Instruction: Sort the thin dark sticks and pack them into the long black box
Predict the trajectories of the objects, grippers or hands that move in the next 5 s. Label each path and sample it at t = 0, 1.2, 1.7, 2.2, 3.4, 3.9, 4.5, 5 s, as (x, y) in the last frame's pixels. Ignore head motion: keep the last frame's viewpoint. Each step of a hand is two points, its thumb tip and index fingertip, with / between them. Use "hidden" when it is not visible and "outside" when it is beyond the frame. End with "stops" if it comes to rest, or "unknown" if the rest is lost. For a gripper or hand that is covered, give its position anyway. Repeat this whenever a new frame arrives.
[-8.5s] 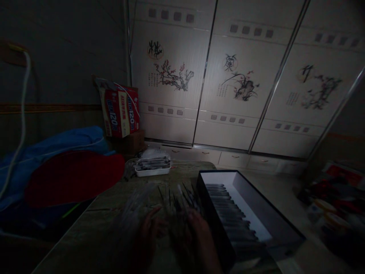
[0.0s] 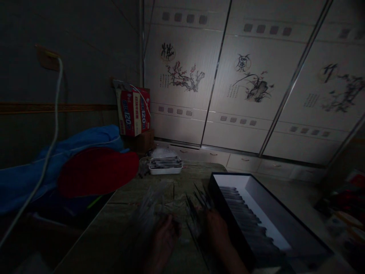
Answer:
clear plastic sleeve: (169, 218) (174, 219) (172, 217) (173, 220) (172, 220) (172, 220) (174, 219) (210, 205)
thin dark stick: (204, 207) (187, 222) (186, 223) (183, 226) (180, 223) (179, 223) (178, 222) (210, 208)
left hand: (173, 218)/(171, 217) (178, 219)/(178, 218) (178, 220)/(179, 219) (182, 223)/(182, 223) (179, 220)/(179, 221) unknown
right hand: (208, 219)/(201, 215) (192, 230)/(191, 227) (191, 230)/(190, 228) (193, 238)/(192, 232) (192, 240)/(190, 228) (191, 239)/(189, 230) (191, 240)/(189, 230) (208, 226)/(205, 219)

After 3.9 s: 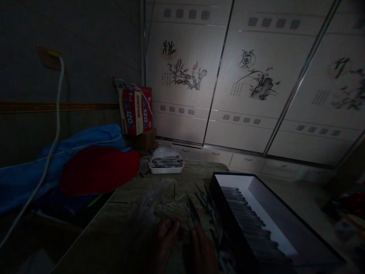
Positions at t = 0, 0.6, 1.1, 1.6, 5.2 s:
clear plastic sleeve: (172, 220) (174, 219) (211, 206) (222, 205) (180, 216)
thin dark stick: (179, 224) (178, 223) (211, 209) (221, 209) (181, 219)
right hand: (191, 241)/(189, 231) (191, 242)/(189, 231) (209, 227)/(206, 220) (219, 221)/(216, 216) (188, 234)/(183, 231)

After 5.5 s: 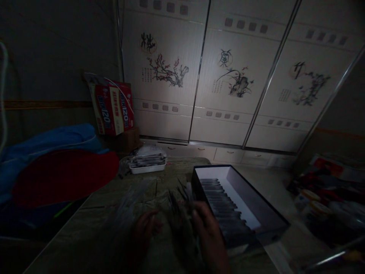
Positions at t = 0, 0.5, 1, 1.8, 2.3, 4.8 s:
clear plastic sleeve: (191, 201) (235, 215) hidden hidden hidden hidden
thin dark stick: (192, 203) (235, 215) hidden hidden hidden hidden
clear plastic sleeve: hidden hidden hidden (132, 199) (140, 194) (143, 214)
left hand: (154, 216)/(158, 214) (160, 217)/(160, 215) (161, 218)/(161, 218) (146, 216)/(152, 205) (149, 209)/(155, 202) (150, 217)/(148, 215)
right hand: (196, 212)/(189, 207) (246, 221)/(247, 223) (235, 211)/(237, 218) (184, 236)/(182, 228) unknown

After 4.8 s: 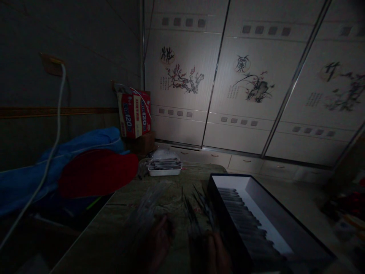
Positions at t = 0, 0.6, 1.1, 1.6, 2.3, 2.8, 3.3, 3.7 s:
clear plastic sleeve: (163, 216) (164, 214) (164, 214) (164, 213) (169, 216) (172, 222) stops
thin dark stick: hidden hidden hidden (194, 224) (187, 231) (187, 232) (187, 231) (184, 231)
left hand: (168, 220)/(166, 218) (169, 217)/(168, 217) (172, 217)/(170, 217) (171, 217)/(168, 217) (178, 223)/(176, 222) (180, 223)/(179, 224) stops
right hand: (210, 242)/(205, 236) (207, 243)/(202, 242) (204, 244)/(195, 242) (200, 243)/(193, 240) (194, 238)/(193, 237) (195, 239)/(192, 236) (198, 239)/(196, 233) (195, 240)/(192, 237)

